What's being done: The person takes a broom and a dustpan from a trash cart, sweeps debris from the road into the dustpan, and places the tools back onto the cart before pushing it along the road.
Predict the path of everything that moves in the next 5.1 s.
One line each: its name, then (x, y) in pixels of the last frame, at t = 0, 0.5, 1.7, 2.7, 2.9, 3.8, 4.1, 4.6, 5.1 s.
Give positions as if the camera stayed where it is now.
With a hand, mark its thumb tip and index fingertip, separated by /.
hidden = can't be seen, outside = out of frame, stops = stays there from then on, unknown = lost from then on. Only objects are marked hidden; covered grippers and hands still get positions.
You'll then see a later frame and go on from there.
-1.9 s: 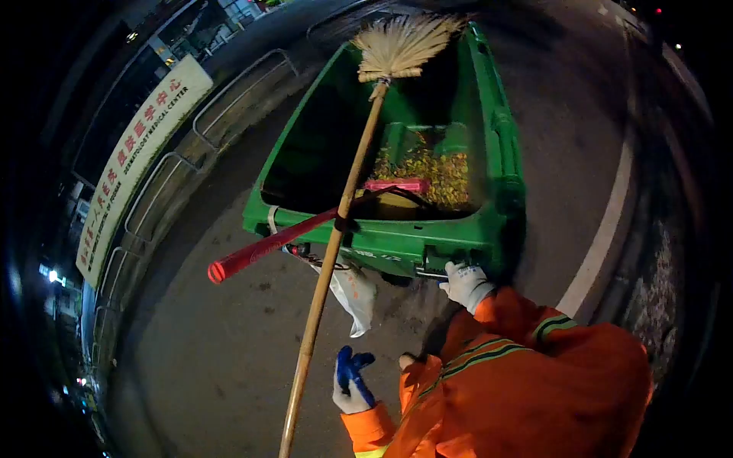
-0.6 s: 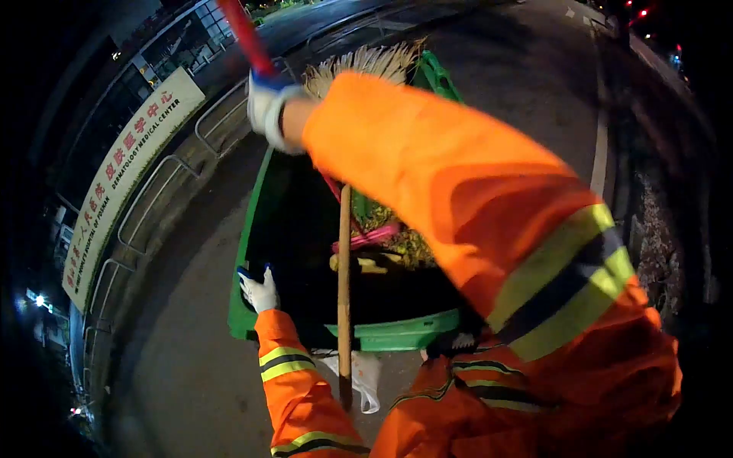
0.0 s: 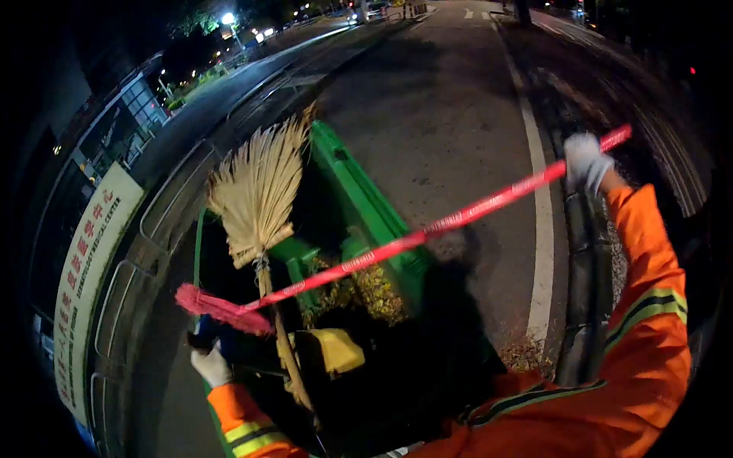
red broom: (384, 252) (357, 247) (424, 223) (524, 307) (521, 337) (541, 277) (539, 351) (536, 300) (534, 290)
yellow dustpan: (324, 352) (275, 303) (603, 410) (555, 266) (556, 270) (559, 307) (556, 313) (559, 312) (566, 303)
left hand: (216, 341)/(203, 322) (456, 272)/(453, 221) (685, 271)/(690, 289) (608, 241)/(609, 244) (597, 231)/(597, 233) (583, 269)/(587, 275) (588, 262)/(591, 266) (586, 270)/(590, 277) (591, 267)/(592, 273)
right hand: (573, 167)/(574, 159) (524, 247)/(523, 244) (523, 160)/(519, 156) (515, 234)/(511, 238) (518, 291)/(514, 297) (523, 215)/(525, 234) (535, 316)/(530, 331) (521, 244)/(520, 265) (533, 233)/(526, 250)

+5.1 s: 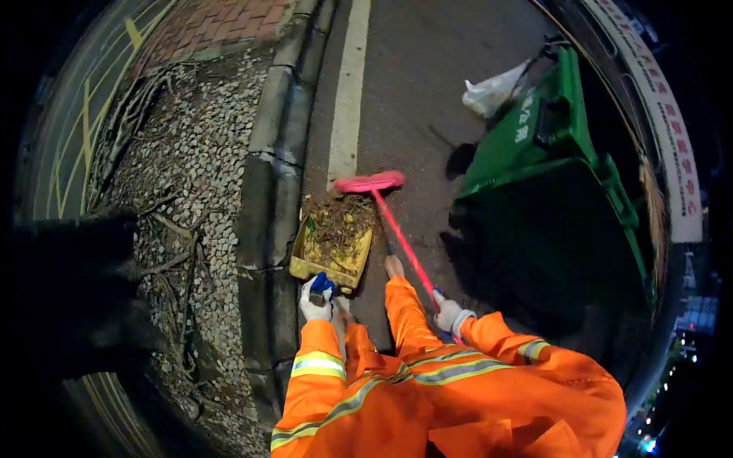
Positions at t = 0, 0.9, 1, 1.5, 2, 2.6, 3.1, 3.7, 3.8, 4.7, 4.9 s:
red broom: (403, 244) (381, 240) (382, 273) (391, 225) (419, 268) (416, 289) (403, 312) (410, 283) (410, 287) (405, 360) (405, 326)
yellow dustpan: (331, 250) (335, 281) (334, 282) (340, 282) (347, 283) (356, 281) (336, 305) (331, 319) (333, 323) (343, 335) (345, 333)
left hand: (322, 288)/(320, 276) (319, 323)/(310, 318) (324, 320)/(315, 313) (325, 339)/(314, 333) (342, 336)/(335, 330) (333, 331)/(332, 325) (337, 335)/(334, 324) (334, 353)/(329, 343) (334, 353)/(328, 343) (334, 363)/(324, 354) (326, 386)/(315, 378)
right hand: (437, 314)/(437, 290) (405, 288)/(403, 268) (423, 332)/(418, 307) (409, 265)/(404, 248) (471, 329)/(461, 306) (456, 339)/(449, 317) (417, 365)/(418, 342) (418, 329)/(417, 308) (411, 322)/(406, 306) (448, 403)/(440, 383) (447, 368)/(438, 349)

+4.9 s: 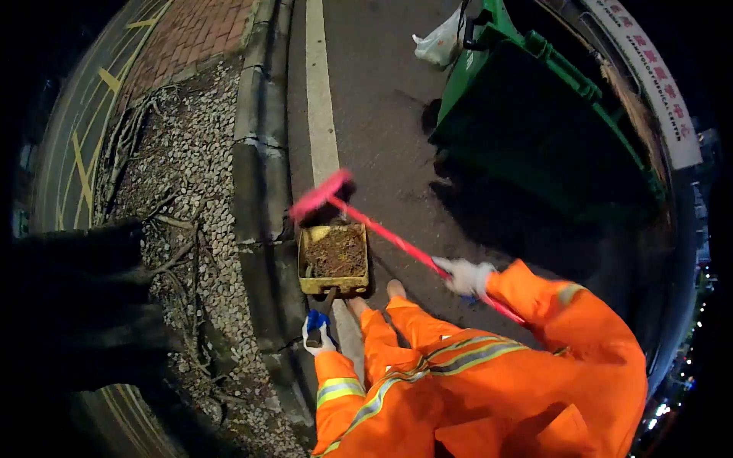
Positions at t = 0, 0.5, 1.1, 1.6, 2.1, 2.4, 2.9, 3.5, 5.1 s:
red broom: (392, 238) (398, 285) (386, 349) (371, 311) (402, 311) (431, 358) (415, 390) (405, 377) (487, 402)
yellow dustpan: (333, 260) (338, 292) (330, 332) (340, 345) (353, 336) (363, 358) (360, 383) (373, 399) (426, 408)
left hand: (323, 323)/(311, 315) (316, 328)/(303, 321) (334, 356)/(325, 347) (333, 380)/(324, 375) (344, 388)/(345, 387) (339, 388)/(327, 387) (348, 402)/(340, 398) (365, 430)/(359, 427) (387, 434)/(383, 434)
right hand: (448, 278)/(434, 259) (455, 321)/(437, 302) (423, 395)/(420, 369) (408, 348)/(399, 328) (438, 346)/(429, 325) (494, 375)/(479, 362) (457, 419)/(451, 401) (444, 399)/(436, 388) (534, 402)/(523, 393)

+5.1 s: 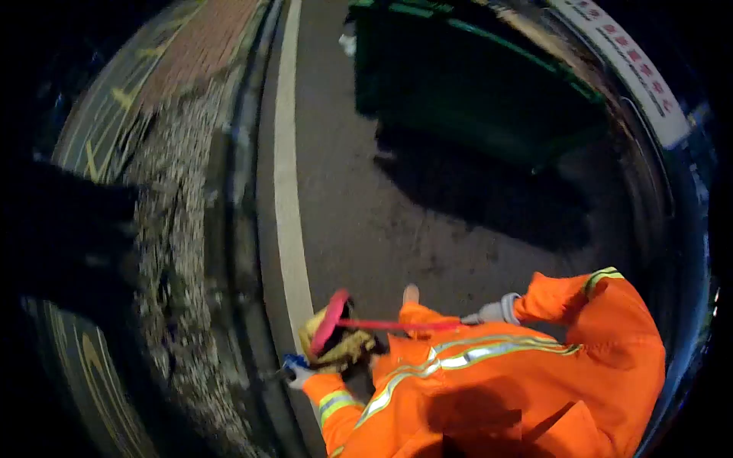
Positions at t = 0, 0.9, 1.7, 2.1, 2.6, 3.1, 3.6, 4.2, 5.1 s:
red broom: (401, 326) (579, 46) (585, 60) (566, 61) (575, 64) (575, 66) (578, 68) (586, 69) (579, 65)
yellow dustpan: (337, 341) outside (471, 30) (465, 43) (490, 35) (498, 31) (507, 40) (504, 42) (515, 44)
green trash cart: (475, 80) (475, 80) (475, 80) (470, 75) (467, 75) (460, 73) (460, 72) (463, 73) (458, 71)
left hand: (285, 362)/(284, 365) outside outside (421, 20)/(415, 16) (458, 9)/(453, 6) (471, 14)/(466, 7) (483, 20)/(476, 14) (485, 26)/(477, 21) (500, 28)/(493, 24)
right hand: (475, 333)/(458, 322) (616, 164)/(619, 138) (567, 57)/(567, 52) (557, 60)/(564, 58) (568, 65)/(572, 60) (570, 68)/(574, 62) (573, 68)/(577, 67) (575, 67)/(578, 69) (571, 64)/(573, 65)

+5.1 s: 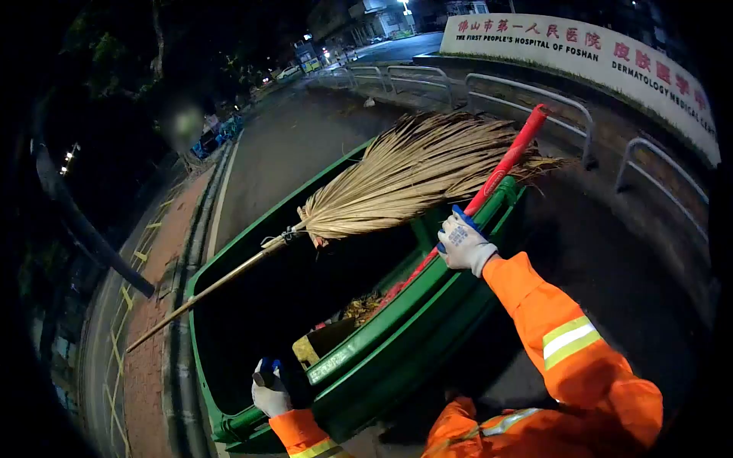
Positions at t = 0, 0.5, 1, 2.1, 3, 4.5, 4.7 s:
red broom: (458, 229) (460, 220) (452, 225) (458, 213) (454, 196) (501, 185) (552, 226)
yellow dustpan: (323, 342) (334, 334) (334, 335) (343, 325) (362, 301) hidden hidden
green trash cart: (349, 298) (367, 288) (359, 294) (369, 286) (380, 261) (383, 229) (383, 229)
left hand: (274, 367)/(265, 362) (282, 363)/(272, 360) (289, 359)/(274, 356) (295, 356)/(280, 352) (326, 334)/(312, 335) (386, 290)/(373, 296) (379, 293)/(368, 298)
right hand: (441, 251)/(448, 240) (444, 244)/(450, 234) (442, 240)/(447, 229) (443, 237)/(447, 228) (443, 219)/(446, 211) (545, 145)/(546, 146) (614, 208)/(614, 202)

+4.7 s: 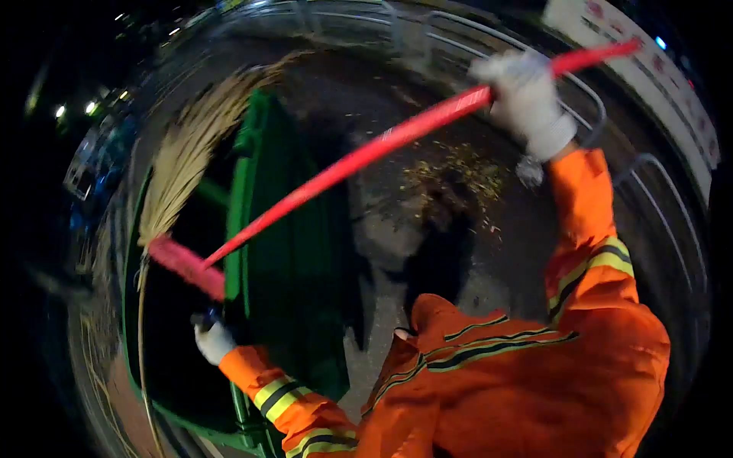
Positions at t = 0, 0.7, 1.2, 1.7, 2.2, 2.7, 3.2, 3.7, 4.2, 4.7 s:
red broom: (361, 158) (420, 175) (391, 150) (368, 93) (375, 85) (453, 152) (456, 154) (470, 117) (394, 78) (384, 86)
yellow dustpan: hidden hidden hidden hidden hidden hidden hidden (386, 216) (372, 119) (367, 106)
left hand: (208, 312)/(207, 318) (195, 263)/(191, 264) (244, 132)/(242, 121) (281, 143)/(271, 143) (278, 167)/(274, 165) (287, 167)/(284, 167) (328, 190)/(322, 192) (333, 175)/(329, 176) (340, 131)/(337, 131) (344, 127)/(341, 132)
right hand: (484, 95)/(481, 86) (492, 236)/(494, 234) (429, 194)/(437, 194) (382, 109)/(384, 110) (396, 104)/(395, 101) (472, 184)/(473, 177) (485, 176)/(482, 178) (501, 142)/(493, 135) (406, 94)/(402, 89) (418, 88)/(408, 89)

